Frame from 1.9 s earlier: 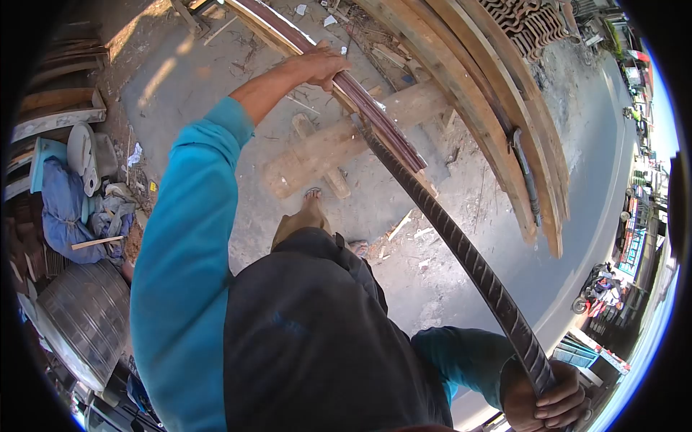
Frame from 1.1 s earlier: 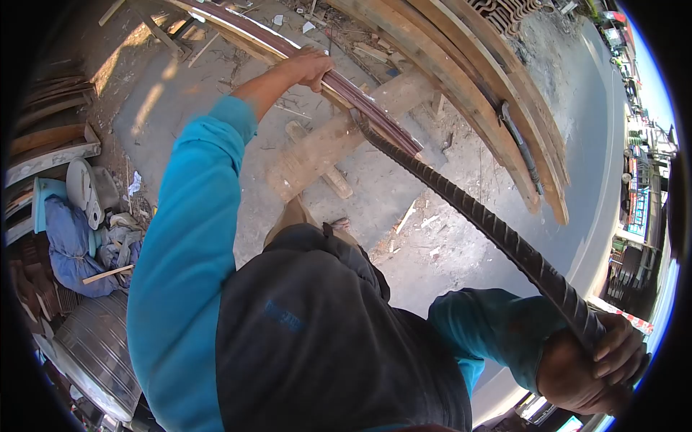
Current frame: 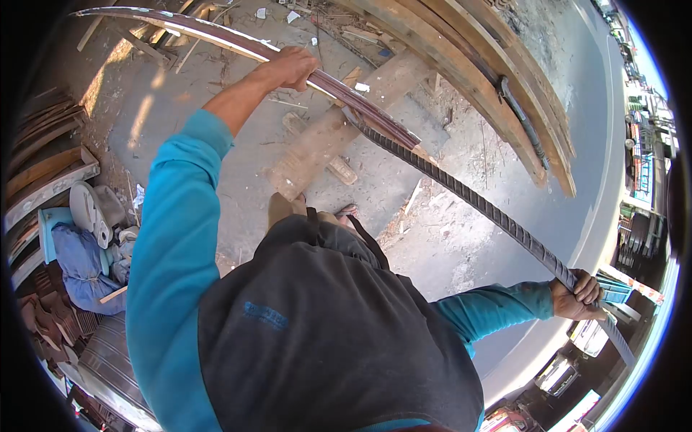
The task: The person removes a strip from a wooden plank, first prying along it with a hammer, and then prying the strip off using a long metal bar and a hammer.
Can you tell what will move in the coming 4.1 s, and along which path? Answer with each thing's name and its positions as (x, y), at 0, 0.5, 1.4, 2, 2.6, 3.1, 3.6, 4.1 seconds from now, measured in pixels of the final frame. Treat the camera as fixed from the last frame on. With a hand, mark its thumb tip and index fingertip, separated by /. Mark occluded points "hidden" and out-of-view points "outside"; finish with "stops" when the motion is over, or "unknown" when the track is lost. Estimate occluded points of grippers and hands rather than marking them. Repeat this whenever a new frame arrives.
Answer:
long ribbed metal pry bar: (481, 205) (440, 209) (461, 244) (439, 218) (604, 100) (555, 86) (387, 132) outside
claw hammer: (522, 119) (522, 119) (522, 119) (522, 119) (522, 119) (528, 121) (520, 116) (490, 137)
long wooden plank: (303, 84) (294, 69) (322, 84) (291, 68) (290, 80) stops
maroon wooden strip: (292, 67) (289, 53) (310, 52) (286, 43) (288, 54) stops
left hand: (301, 79)/(307, 70) (307, 79)/(310, 66) (304, 88)/(339, 48) (304, 92)/(324, 64) (502, 193)/(517, 104) (609, 175)/(517, 71) unknown
right hand: (602, 322)/(594, 303) (539, 305)/(530, 300) (570, 395)/(583, 352) unknown

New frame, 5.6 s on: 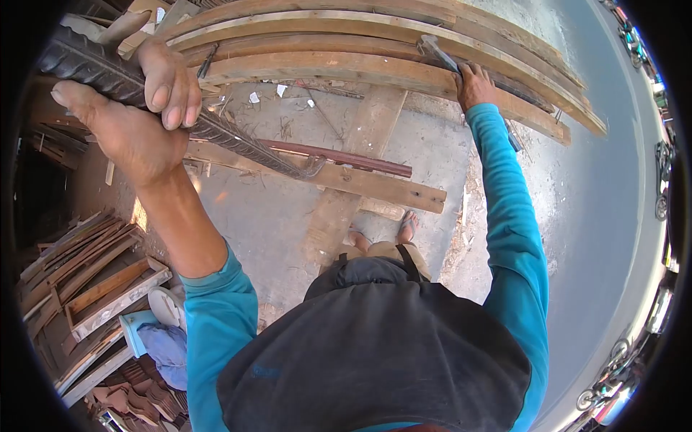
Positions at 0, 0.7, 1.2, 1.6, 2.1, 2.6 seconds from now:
long ribbed metal pry bar: (211, 127) (178, 173) (164, 207) (165, 211) (168, 193) (172, 217)
claw hammer: (465, 84) (454, 96) stops
long wooden plank: (297, 168) (282, 164) (270, 184) (267, 186) (275, 194) (275, 186)
maroon wooden strip: (287, 147) (271, 145) (259, 165) (260, 164) (265, 176) (266, 170)
left hand: (51, 104)/(154, 7) (44, 198)/(90, 131) (36, 211)/(59, 186) (33, 210)/(52, 202) (43, 188)/(57, 176) (58, 245)/(74, 211)
right hand: (453, 81)/(461, 73) (363, 171)/(383, 164) (358, 199)/(380, 188) (360, 200)/(380, 188) (359, 212)/(374, 198) (365, 202)/(379, 190)

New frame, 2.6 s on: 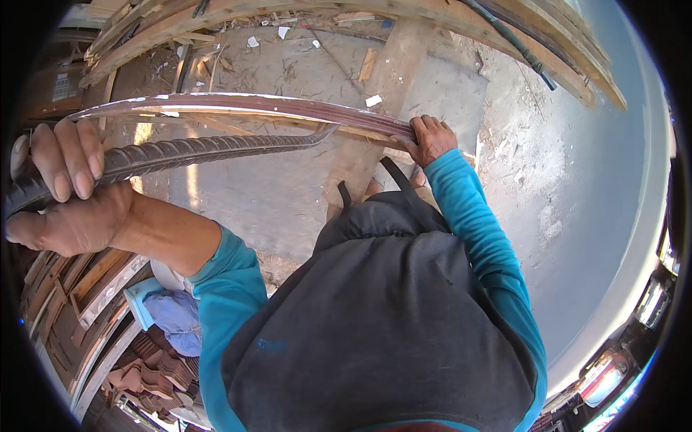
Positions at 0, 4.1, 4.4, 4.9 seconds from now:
long ribbed metal pry bar: (173, 153) (250, 49) (209, 84) (217, 78)
claw hammer: (510, 40) (402, 163) stops
long wooden plank: (292, 122) (309, 119) stops
maroon wooden strip: (281, 105) (301, 94) stops
right hand: (399, 139)/(415, 127) (394, 170)/(400, 177) (398, 172)/(405, 186) (394, 168)/(401, 173)

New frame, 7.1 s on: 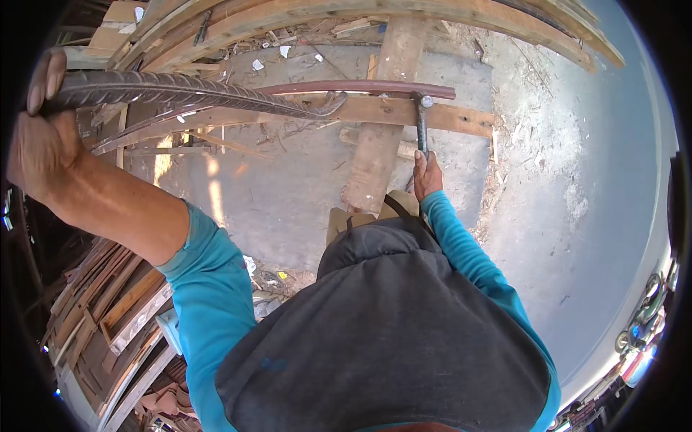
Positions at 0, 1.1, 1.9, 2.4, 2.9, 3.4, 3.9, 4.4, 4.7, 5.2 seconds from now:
long ribbed metal pry bar: (173, 89) outside (260, 6) (273, 8) outside outside (271, 3) (238, 23) (215, 50) (210, 56)
claw hammer: (423, 140) (418, 142) (418, 144) (417, 146) (415, 148) (411, 152) (416, 150) (425, 131) (415, 116) (407, 140)
right hand: (418, 151)/(421, 159) (407, 157)/(418, 156) (407, 157)/(419, 155) (407, 159)/(420, 154) (405, 161)/(423, 149) (402, 160)/(410, 164) (410, 154)/(419, 151) (420, 139)/(421, 164) (419, 124)/(414, 154) (397, 150)/(409, 162)

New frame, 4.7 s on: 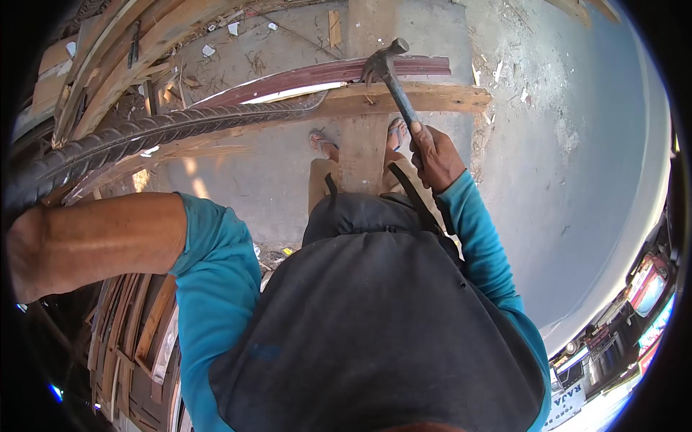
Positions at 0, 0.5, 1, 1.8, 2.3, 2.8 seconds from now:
long ribbed metal pry bar: (146, 133) (145, 125) (198, 90) (159, 173) (112, 193) (86, 241)
claw hammer: (407, 110) (397, 126) (394, 123) (406, 116) (401, 119) (401, 124)
right hand: (415, 123)/(410, 151) (389, 141)/(402, 148) (386, 137)/(402, 143) (404, 134)/(422, 135) (402, 142)/(421, 143) (395, 144)/(415, 146)

